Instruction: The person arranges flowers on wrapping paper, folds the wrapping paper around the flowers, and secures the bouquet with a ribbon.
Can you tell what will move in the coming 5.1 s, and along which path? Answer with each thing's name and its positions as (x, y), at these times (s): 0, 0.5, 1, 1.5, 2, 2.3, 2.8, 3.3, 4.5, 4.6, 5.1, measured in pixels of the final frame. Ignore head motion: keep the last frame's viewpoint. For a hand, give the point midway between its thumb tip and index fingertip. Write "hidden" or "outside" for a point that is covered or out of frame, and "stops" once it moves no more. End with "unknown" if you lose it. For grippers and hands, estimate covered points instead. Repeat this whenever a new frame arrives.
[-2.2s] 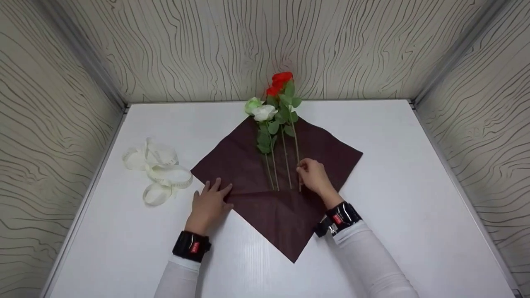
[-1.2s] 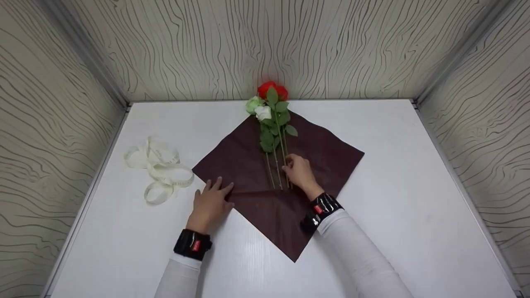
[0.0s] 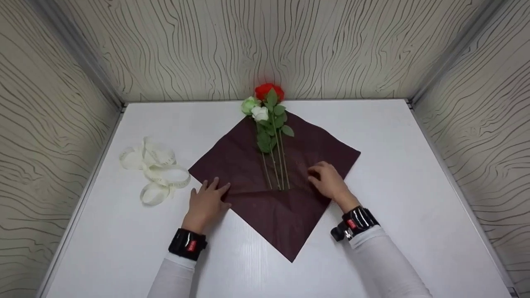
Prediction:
maroon and red wrapping paper: (275, 178) (275, 178) (275, 178) (275, 180) (275, 180) (275, 180) (275, 178) (275, 175) (275, 162) stops
left hand: (236, 201) (236, 202) (237, 201) (245, 210) (244, 211) (244, 212) (243, 209) (243, 202) (254, 192) (260, 196) (267, 210)
right hand: (314, 180) (324, 193) (322, 203) (326, 210) (326, 210) (327, 210) (326, 204) (327, 207) (325, 180) stops

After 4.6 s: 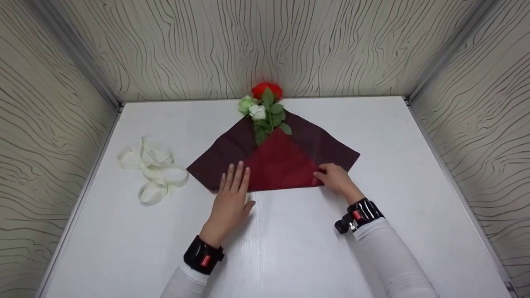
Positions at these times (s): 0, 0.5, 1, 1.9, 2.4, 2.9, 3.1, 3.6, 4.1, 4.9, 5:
left hand: (258, 194) (266, 208) (262, 209) (261, 207) unknown
right hand: (323, 177) (321, 178) (322, 178) (281, 204) (294, 202) (320, 203) (336, 203) (301, 202) (293, 203) (297, 202) (301, 202)

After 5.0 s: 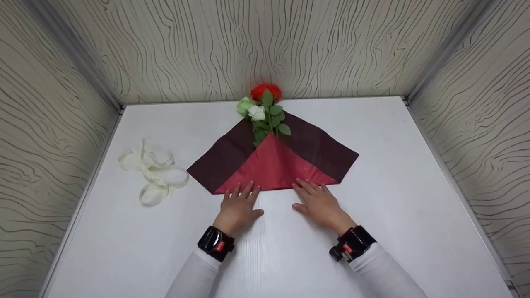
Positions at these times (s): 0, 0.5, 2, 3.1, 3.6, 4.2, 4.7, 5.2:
left hand: (266, 207) (246, 209) (268, 209) (231, 206) (231, 205) (223, 193) (216, 182) (221, 172)
right hand: (300, 202) (326, 202) (295, 203) (324, 203) (308, 200) (282, 203) stops

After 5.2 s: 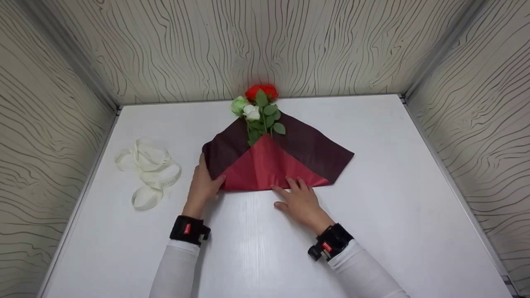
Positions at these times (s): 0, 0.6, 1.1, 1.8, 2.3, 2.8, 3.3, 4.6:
maroon and red wrapping paper: (272, 158) (273, 155) (289, 153) (290, 153) (290, 153) (291, 160) (293, 171) (293, 171)
bunch of white, green and red roses: (251, 112) (251, 112) (251, 112) (251, 112) (251, 112) (252, 115) (251, 126) (251, 126)
left hand: (219, 172) (229, 163) (271, 189) (275, 204) (276, 204) (275, 214) (276, 226) (261, 177)
right hand: (280, 202) (284, 200) (289, 199) (292, 202) (285, 197) (288, 207) (295, 214) (283, 200)

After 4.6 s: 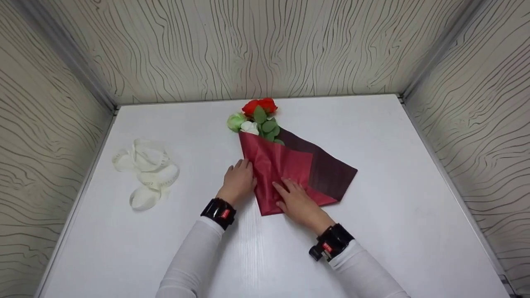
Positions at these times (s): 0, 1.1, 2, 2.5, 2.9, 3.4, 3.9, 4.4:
maroon and red wrapping paper: (291, 171) (291, 171) (291, 171) (290, 174) (291, 183) stops
left hand: (259, 178) (263, 214) (268, 229) (267, 210) (264, 196) (261, 183) (254, 174) (249, 163)

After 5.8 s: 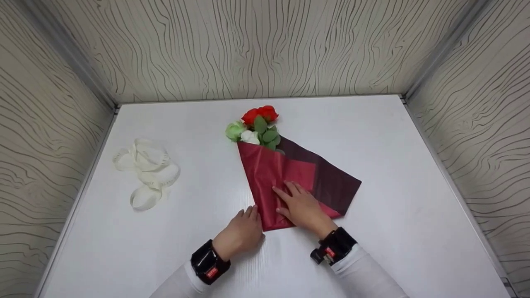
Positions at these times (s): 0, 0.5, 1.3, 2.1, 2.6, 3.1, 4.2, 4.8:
long-stemmed red rose: (262, 129) (261, 122) (259, 116) stops
maroon and red wrapping paper: (292, 184) (290, 171) (290, 170) (289, 166) (290, 166) (290, 166) (277, 161) (266, 160)
bunch of white, green and red roses: (249, 137) (249, 127) stops
left hand: (268, 229) (276, 215) (280, 218) unknown
right hand: (282, 205) (283, 193) (302, 209) (323, 217) (338, 214) (325, 212) (300, 209) (286, 211)

